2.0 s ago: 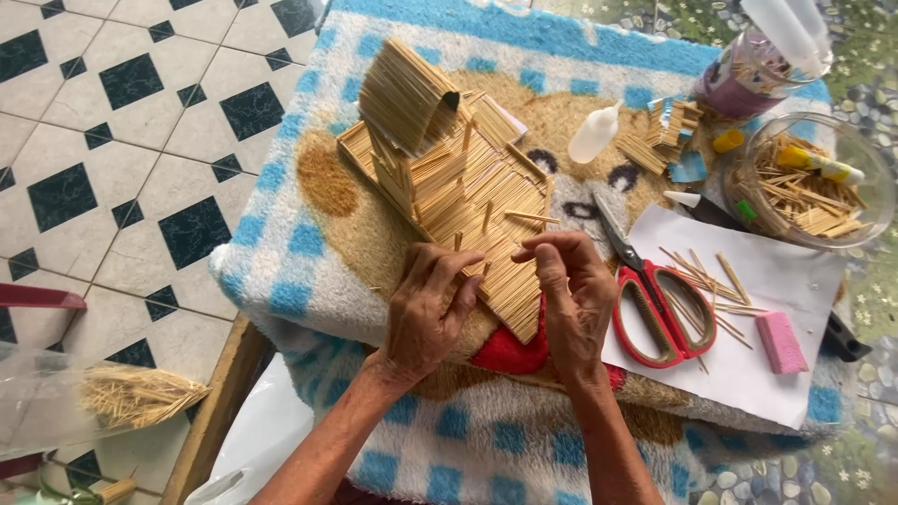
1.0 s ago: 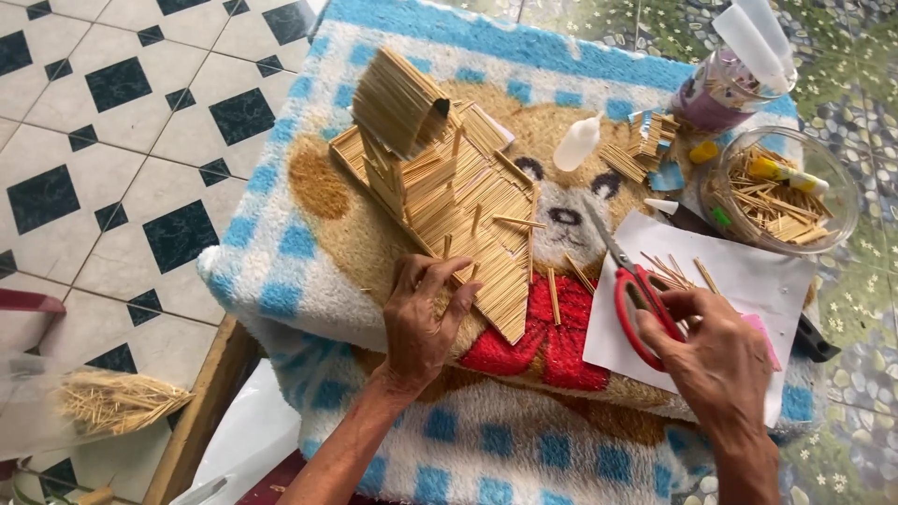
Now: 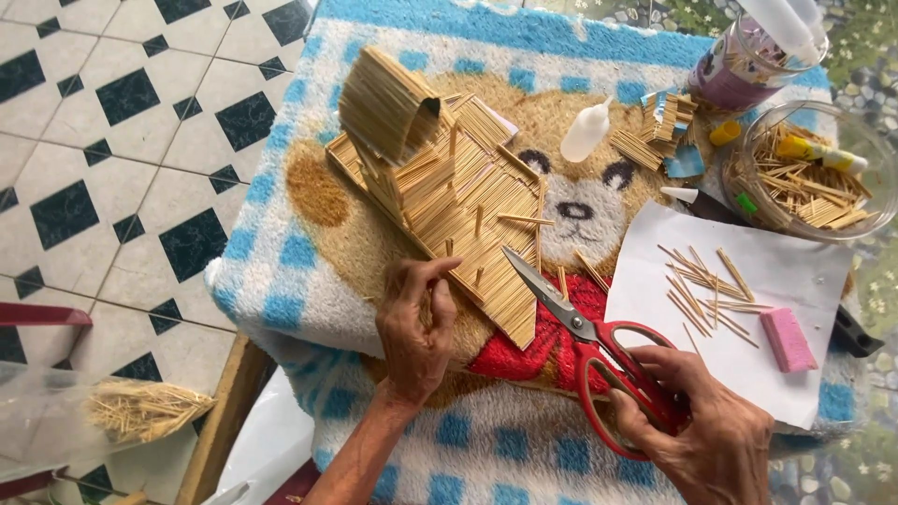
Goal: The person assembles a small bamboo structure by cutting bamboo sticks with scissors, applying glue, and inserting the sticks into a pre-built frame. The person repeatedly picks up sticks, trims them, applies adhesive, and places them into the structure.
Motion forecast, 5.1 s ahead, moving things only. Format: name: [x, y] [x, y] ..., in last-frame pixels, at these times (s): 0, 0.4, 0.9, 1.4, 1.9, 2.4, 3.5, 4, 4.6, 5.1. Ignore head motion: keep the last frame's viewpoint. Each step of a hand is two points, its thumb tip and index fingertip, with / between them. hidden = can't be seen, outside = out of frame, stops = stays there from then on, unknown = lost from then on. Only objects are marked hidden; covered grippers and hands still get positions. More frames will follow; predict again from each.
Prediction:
red-handled scissors: [596, 344] [586, 347] [577, 335] [575, 334] [577, 334] [626, 305] [629, 271] stops
short bamboo stick: [478, 278] [483, 273] [478, 275] [472, 278] hidden hidden [473, 275] [466, 283] [464, 284] [460, 292]
left hand: [439, 283]/[453, 261] [479, 281]/[469, 260] [485, 281]/[473, 261] [480, 279]/[471, 268] [480, 277]/[471, 270] [476, 279]/[470, 271] [477, 278]/[469, 276] [466, 282]/[462, 270] [222, 159]/[234, 151] [249, 164]/[253, 161]
right hand: [618, 399]/[639, 356] [610, 392]/[625, 347] [595, 384]/[615, 340] [595, 382]/[612, 335] [598, 379]/[611, 335] [631, 349]/[660, 312] [470, 280]/[469, 259] [473, 273]/[475, 266] [466, 272]/[472, 271] [466, 283]/[474, 280]

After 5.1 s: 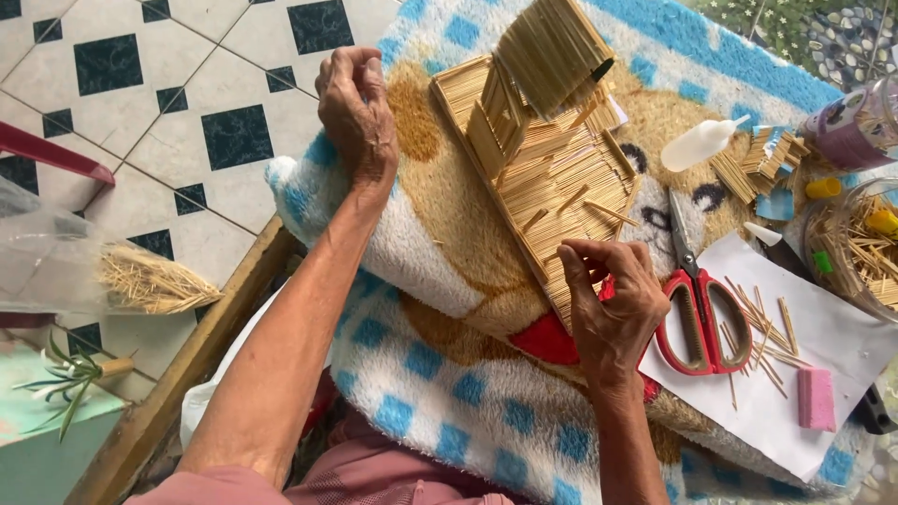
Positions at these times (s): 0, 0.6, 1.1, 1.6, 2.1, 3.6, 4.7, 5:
short bamboo stick: [553, 257] [551, 257] [549, 256] [546, 258] [546, 254] [550, 243] [566, 223] [570, 229]
left hand: [369, 61]/[372, 60] [371, 62]/[375, 57] [372, 64]/[374, 61] [373, 68]/[375, 60] [374, 69]/[379, 58] [373, 67]/[381, 51] [382, 65]/[391, 50] [385, 66]/[395, 53]
right hand: [561, 250]/[569, 249] [561, 249]/[571, 251] [561, 246]/[572, 250] [557, 248]/[564, 252] [554, 245]/[563, 246] [555, 240]/[563, 237] [568, 224]/[571, 227] [570, 230]/[575, 232]

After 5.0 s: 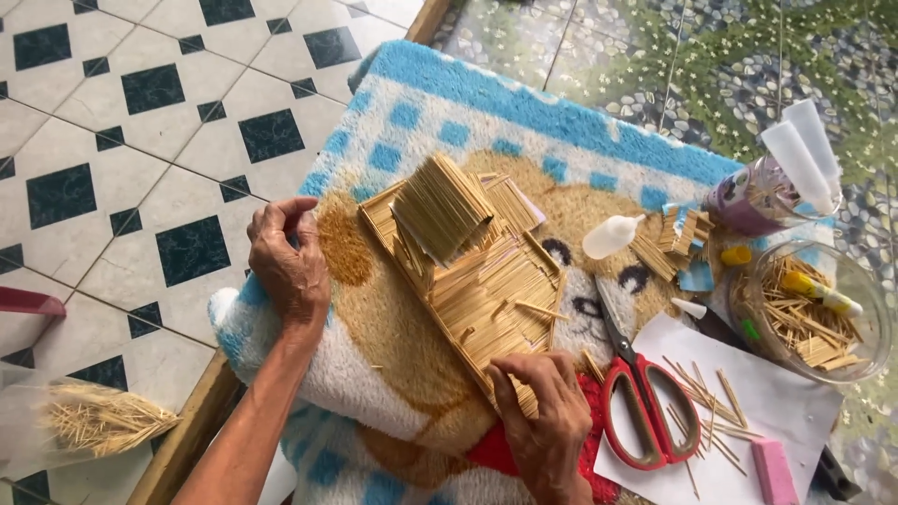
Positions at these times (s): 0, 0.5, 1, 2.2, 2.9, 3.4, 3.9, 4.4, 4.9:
short bamboo stick: [490, 366] [493, 369] [492, 372] [474, 379] stops
left hand: [303, 219]/[311, 206] [301, 221]/[312, 209] [303, 220]/[311, 208] [299, 226]/[302, 217] [301, 226]/[305, 218] [301, 225]/[307, 219] [304, 225]/[306, 220] [307, 216]/[305, 217] [304, 213]/[297, 226]

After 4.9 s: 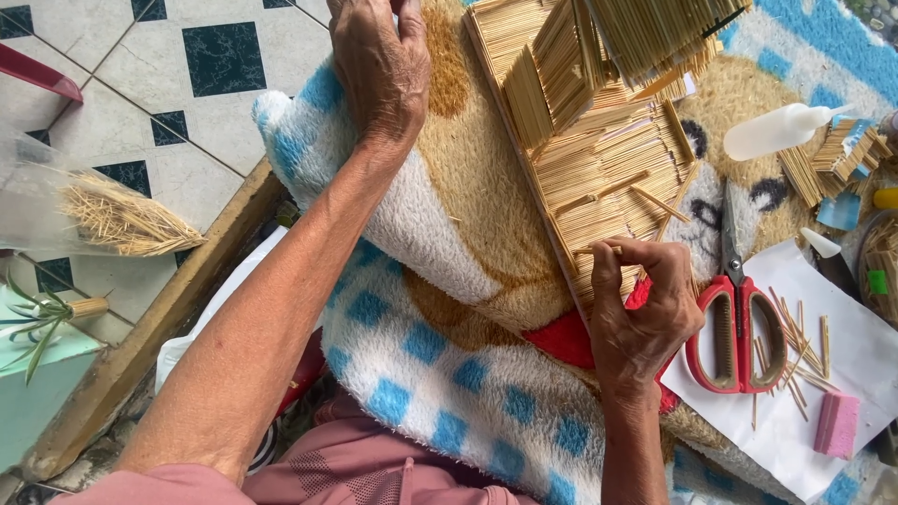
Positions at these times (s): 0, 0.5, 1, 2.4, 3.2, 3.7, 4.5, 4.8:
left hand: outside/[393, 8] outside/[391, 9] outside/[388, 16] [411, 4]/outside stops

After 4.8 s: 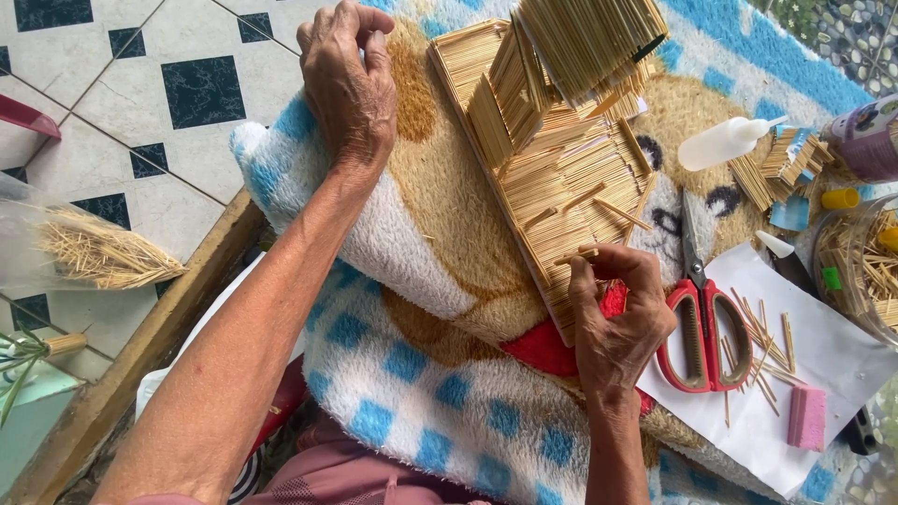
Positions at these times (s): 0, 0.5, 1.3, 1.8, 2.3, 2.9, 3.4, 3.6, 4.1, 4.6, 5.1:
short bamboo stick: [572, 257] [564, 259] [610, 269] hidden hidden [603, 255] [580, 260] [579, 260] [576, 261] [573, 263] [568, 260]
left hand: [372, 38]/[382, 27] [374, 35]/[385, 27] [379, 31]/[394, 13] [379, 39]/[397, 16] [385, 42]/[399, 20] [381, 27]/[394, 19] [382, 26]/[395, 18] [382, 27]/[395, 19] [377, 28]/[390, 18] stops
right hand: [579, 257]/[591, 256] [570, 254]/[585, 263] [625, 266]/[634, 269] [591, 252]/[611, 246] [613, 253]/[625, 234] [601, 260]/[618, 250] [589, 260]/[605, 253] [586, 260]/[602, 253] [586, 258]/[602, 255] [585, 258]/[600, 256] [578, 259]/[591, 250]

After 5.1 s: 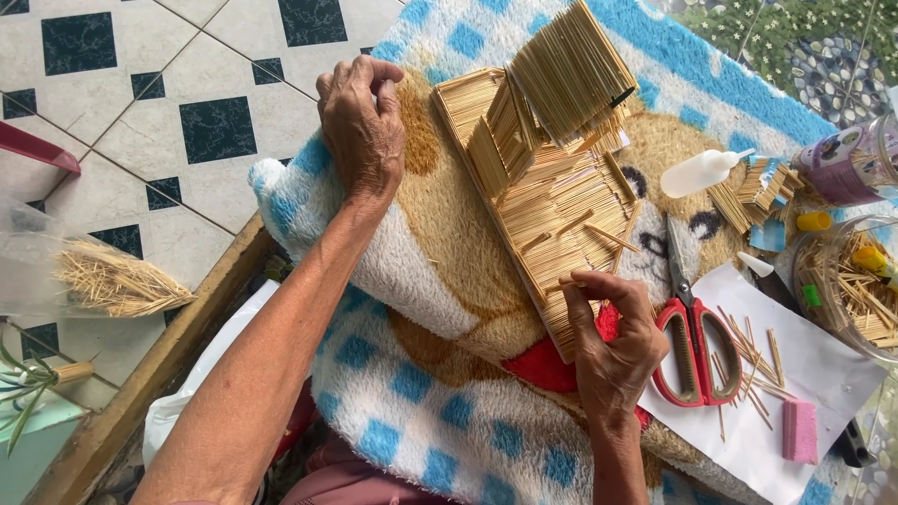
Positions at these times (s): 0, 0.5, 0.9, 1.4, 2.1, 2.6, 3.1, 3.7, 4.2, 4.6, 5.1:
short bamboo stick: [558, 286] [559, 287] [554, 289] [564, 290] [600, 289] [610, 296] [617, 301] [614, 295] hidden hidden hidden
left hand: [383, 85]/[394, 78] [384, 86]/[394, 79] [388, 86]/[396, 78] [389, 85]/[401, 73] [607, 289]/[611, 280] [621, 291]/[614, 290] [625, 294]/[616, 292] [616, 288]/[608, 290] [622, 291]/[613, 293] [629, 301]/[617, 300] [627, 298]/[620, 299]
right hand: [568, 286]/[579, 277] [567, 285]/[573, 277] [564, 285]/[569, 280] [573, 285]/[579, 284] [586, 295]/[591, 286] [589, 293]/[594, 290] [601, 296]/[605, 290] [611, 297]/[617, 292] [594, 296]/[605, 291] [597, 297]/[613, 303] [587, 296]/[598, 303]

